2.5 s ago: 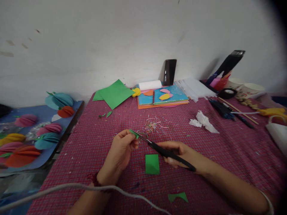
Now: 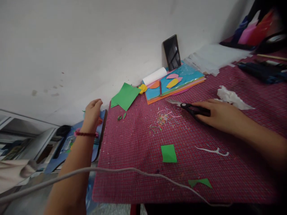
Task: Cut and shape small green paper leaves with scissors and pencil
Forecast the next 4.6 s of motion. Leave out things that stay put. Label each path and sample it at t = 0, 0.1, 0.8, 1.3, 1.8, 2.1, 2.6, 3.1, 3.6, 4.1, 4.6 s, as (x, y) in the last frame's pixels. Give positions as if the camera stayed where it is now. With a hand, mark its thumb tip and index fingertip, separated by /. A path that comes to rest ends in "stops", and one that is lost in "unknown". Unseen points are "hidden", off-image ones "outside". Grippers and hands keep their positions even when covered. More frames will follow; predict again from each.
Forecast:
black-handled scissors: (188, 108) (190, 105) (183, 110) (227, 133) (234, 139) stops
folded green paper square: (169, 153) (169, 153) (168, 151) (148, 135) (154, 126) (158, 126) (165, 123) (160, 128) (160, 131) (165, 117) (152, 135)
left hand: (102, 103)/(103, 101) (107, 107)/(108, 105) (172, 162)/(171, 145) (149, 143)/(148, 140) (151, 133)/(149, 131) (154, 133)/(150, 133) (123, 125)/(136, 127) (159, 138)/(157, 139) (158, 138)/(155, 135) (151, 131)/(150, 133) (157, 137)/(157, 138)
right hand: (196, 114)/(191, 105) (197, 111)/(192, 101) (193, 117)/(186, 107) (239, 142)/(226, 131) (154, 131)/(158, 129) (161, 131)/(163, 128) (170, 127)/(174, 124) (168, 133)/(171, 130) (168, 136)/(173, 134) (174, 126)/(172, 127) (169, 135)/(164, 132)

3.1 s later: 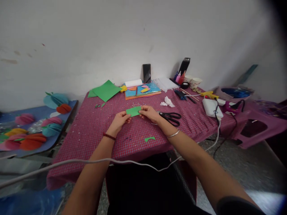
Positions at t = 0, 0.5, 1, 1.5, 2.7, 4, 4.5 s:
folded green paper square: (134, 111) (133, 113) (137, 104) (128, 115) (133, 121) (135, 118) (134, 118)
left hand: (132, 115)/(130, 117) (131, 115)/(130, 114) (127, 111)/(126, 114) (131, 114)/(130, 116) (133, 117)/(132, 120) stops
right hand: (138, 112)/(140, 112) (138, 113)/(141, 114) (142, 109)/(141, 109) (139, 112)/(136, 111) (134, 116)/(133, 116) stops

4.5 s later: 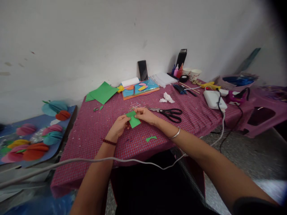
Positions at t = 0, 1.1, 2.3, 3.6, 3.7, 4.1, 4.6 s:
left hand: (132, 119)/(130, 121) (131, 116)/(131, 118) (129, 114)/(129, 117) (131, 114)/(131, 119) (132, 115)/(131, 120) (132, 115)/(131, 120) (128, 114)/(126, 117)

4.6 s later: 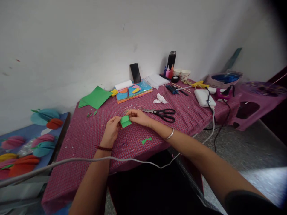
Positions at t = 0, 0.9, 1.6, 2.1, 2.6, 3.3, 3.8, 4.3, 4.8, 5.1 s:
left hand: (122, 118)/(121, 121) (126, 120)/(123, 120) (122, 117)/(123, 117) (126, 118)/(125, 121) (125, 118)/(125, 122) (123, 117)/(123, 124) (126, 119)/(126, 123) (127, 119)/(125, 122) (126, 119)/(124, 117) (128, 121)/(127, 118)
right hand: (130, 119)/(126, 118) (128, 120)/(129, 118) (130, 119)/(129, 118) (131, 118)/(128, 116) (130, 114)/(128, 115) (128, 117)/(132, 120) (127, 119)/(132, 121) (127, 120)/(130, 122) (127, 117)/(132, 119) (128, 116)/(131, 119)

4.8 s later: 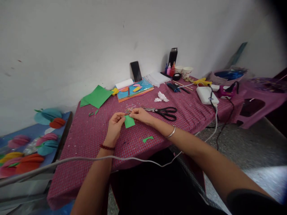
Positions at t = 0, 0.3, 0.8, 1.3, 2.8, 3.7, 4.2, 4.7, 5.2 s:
folded green paper square: (129, 122) (129, 120) (128, 121) (127, 114) (127, 111) (125, 112) (125, 112) (125, 114) (130, 117)
right hand: (128, 116)/(133, 118) (129, 115)/(132, 118) (129, 117)/(133, 118) (130, 115)/(129, 115) (131, 113)/(132, 114) (130, 115)/(131, 116) (130, 115)/(129, 110) (129, 115)/(129, 115) (130, 116)/(129, 115)

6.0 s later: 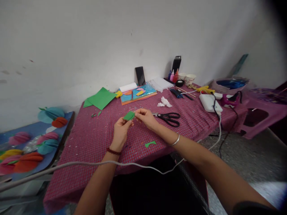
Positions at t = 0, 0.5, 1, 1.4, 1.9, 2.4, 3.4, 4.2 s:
folded green paper square: (129, 116) (129, 114) (129, 116) (128, 119) (129, 117) (131, 116) (130, 116) (118, 114)
left hand: (133, 121)/(130, 119) (131, 119)/(130, 119) (132, 121)/(130, 120) (133, 119)/(133, 124) (134, 119)/(132, 123) (134, 120)/(133, 122) (123, 115)/(130, 120) (122, 117)/(119, 118)
right hand: (134, 114)/(136, 116) (134, 115)/(137, 117) (133, 116)/(136, 118) (132, 119)/(135, 120) (134, 117)/(136, 118) (132, 119)/(136, 121) (131, 121)/(136, 122) (173, 122)/(169, 117)

